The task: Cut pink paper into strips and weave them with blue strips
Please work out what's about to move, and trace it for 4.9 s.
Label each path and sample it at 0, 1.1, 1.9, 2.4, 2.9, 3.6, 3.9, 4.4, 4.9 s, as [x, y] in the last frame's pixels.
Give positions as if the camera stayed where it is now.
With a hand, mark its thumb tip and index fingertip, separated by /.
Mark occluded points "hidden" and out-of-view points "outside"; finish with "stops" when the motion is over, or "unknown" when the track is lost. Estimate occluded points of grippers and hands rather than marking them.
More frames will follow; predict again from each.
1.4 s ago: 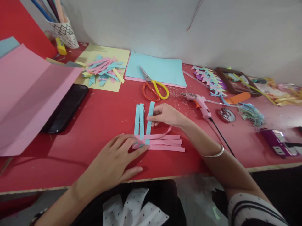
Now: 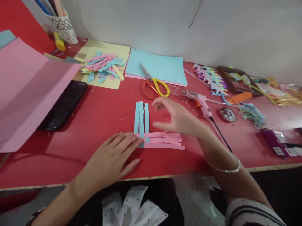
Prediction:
left hand: [139, 156]/[142, 141] [136, 155]/[141, 142] [135, 156]/[142, 143] [136, 156]/[143, 144] [137, 159]/[146, 144] [138, 158]/[147, 141] [139, 121]/[137, 105] [145, 106]/[141, 101] [145, 122]/[146, 121]
right hand: [153, 126]/[150, 109] [150, 146]/[144, 139] [147, 144]/[145, 138] [146, 137]/[144, 126] [149, 115]/[145, 113] [154, 111]/[147, 110] [154, 112]/[145, 112] stops

